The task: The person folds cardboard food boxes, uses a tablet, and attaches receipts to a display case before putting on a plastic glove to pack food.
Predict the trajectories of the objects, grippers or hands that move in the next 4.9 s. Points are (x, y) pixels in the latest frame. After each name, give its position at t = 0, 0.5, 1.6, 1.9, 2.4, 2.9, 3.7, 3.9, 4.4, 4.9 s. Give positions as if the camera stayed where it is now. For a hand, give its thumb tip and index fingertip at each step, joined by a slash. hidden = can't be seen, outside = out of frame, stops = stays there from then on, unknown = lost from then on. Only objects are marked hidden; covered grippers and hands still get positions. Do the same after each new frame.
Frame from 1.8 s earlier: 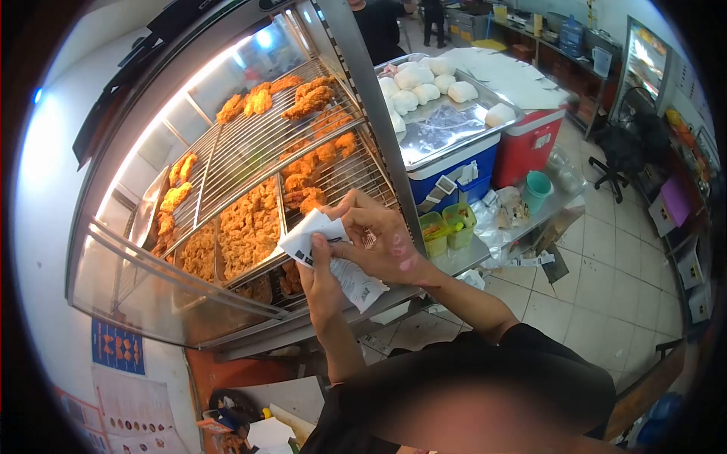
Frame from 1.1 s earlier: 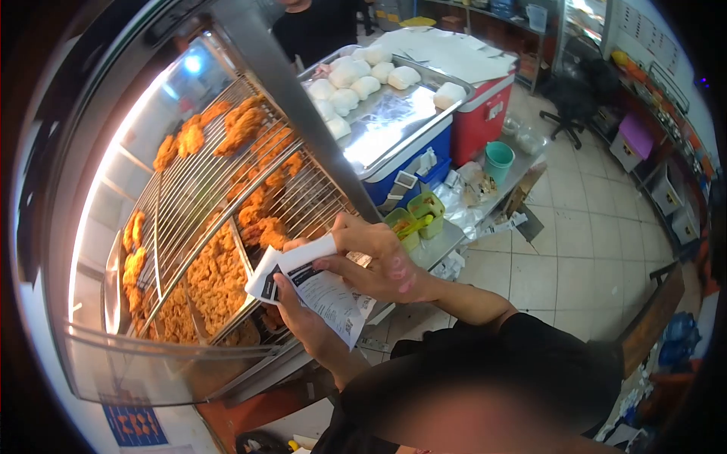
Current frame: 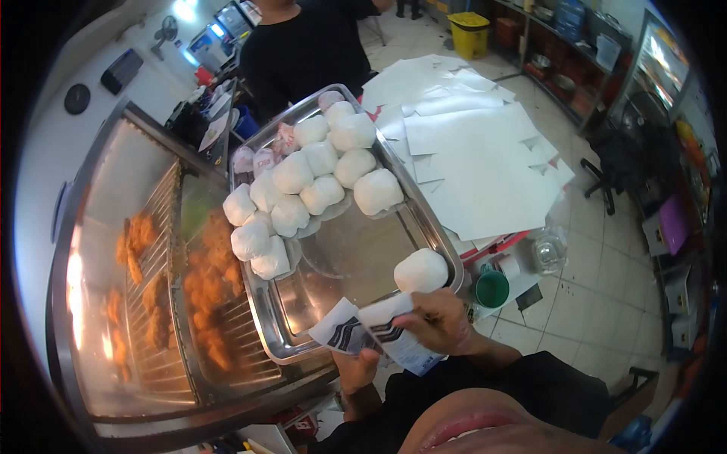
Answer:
white printed receipt: (400, 335) (333, 412) (136, 436) (137, 445) (126, 424) outside (122, 453) stops
white printed receipt: (341, 329) (292, 434) hidden hidden hidden hidden outside outside outside (185, 448)
left hand: (361, 342)/(362, 316) (322, 413)/(313, 409) unknown
right hand: (396, 314)/(395, 309) (325, 421)/(317, 408) (145, 450)/(144, 437) outside/(156, 453) (163, 447)/(157, 442) (184, 447)/(172, 422) outside outside outside outside

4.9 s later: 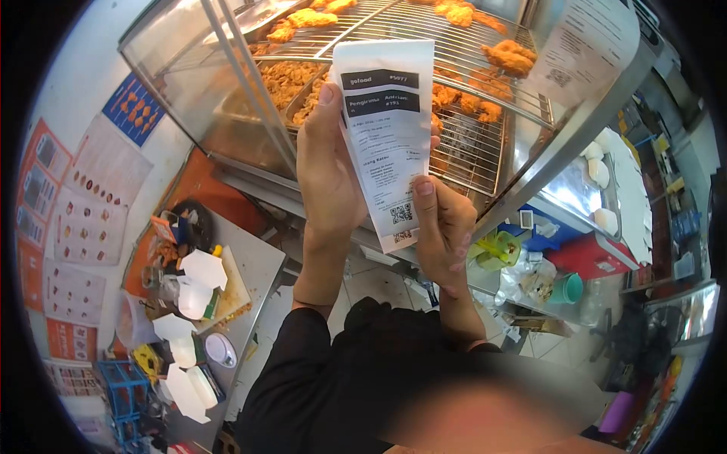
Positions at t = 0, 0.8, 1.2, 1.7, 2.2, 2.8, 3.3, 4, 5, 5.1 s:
white printed receipt: (389, 136) (386, 53) (448, 1) (418, 7) outside (492, 31) stops
white printed receipt: hidden outside outside outside outside (364, 48) outside (391, 1) (378, 39) (378, 39)
left hand: (309, 94)/(393, 74) outside unknown
right hand: (420, 177)/(405, 197) (442, 100)/(436, 89) (481, 41)/(446, 35) (495, 65)/(452, 59) (457, 111)/(451, 98) (386, 153)/(411, 100) (367, 28)/(342, 58) (378, 64)/(360, 70) (372, 180)/(367, 182) (374, 200)/(374, 185)

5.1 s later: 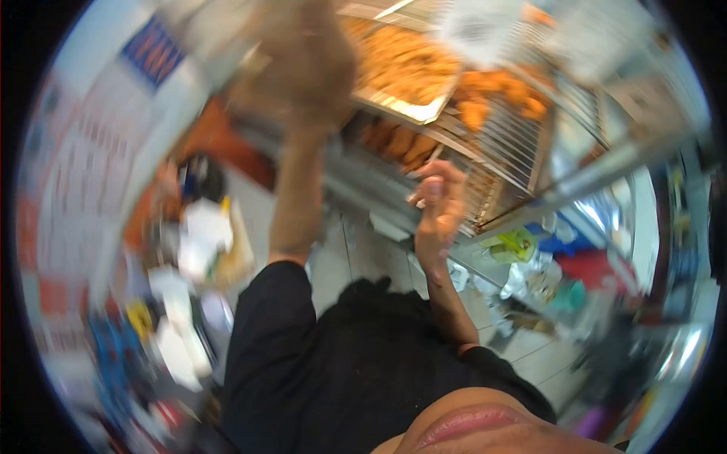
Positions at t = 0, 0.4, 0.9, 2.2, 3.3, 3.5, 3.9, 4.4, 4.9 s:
left hand: (355, 1)/outside (334, 288)/(336, 278) (263, 346)/(267, 343) (159, 277)/(153, 270) (423, 280)/(417, 281) (454, 287)/(452, 283) (502, 296)/(505, 293) (551, 313)/(552, 309) (557, 308)/(547, 300)
right hand: (431, 178)/(429, 161) (319, 315)/(311, 298) (293, 279)/(298, 285) (162, 279)/(159, 270) (456, 269)/(458, 252) (501, 273)/(501, 264) (534, 274)/(556, 276) (618, 273)/(609, 250) (628, 178)/(623, 170)

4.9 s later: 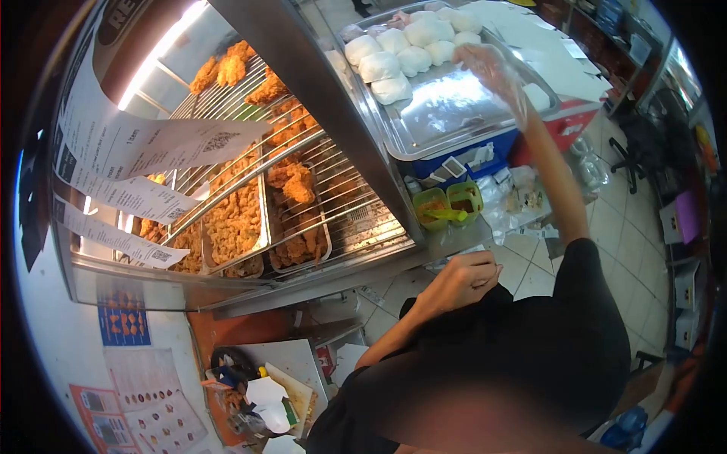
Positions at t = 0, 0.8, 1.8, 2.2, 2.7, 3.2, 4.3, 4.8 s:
rice ball in pink-printed wrapper: hidden hidden hidden (332, 404) outside (310, 447) (301, 399) (289, 402)
left hand: (501, 270)/(482, 276) (430, 258)/(422, 283) (307, 451)/outside outside outside outside (270, 401)/(275, 403) (278, 400)/(285, 402)
right hand: (456, 51)/(449, 49) (394, 35)/(394, 30) (373, 353)/(353, 330) (307, 412)/(306, 417) outside (287, 449)/outside (294, 405)/(286, 400) (281, 408)/(282, 404)

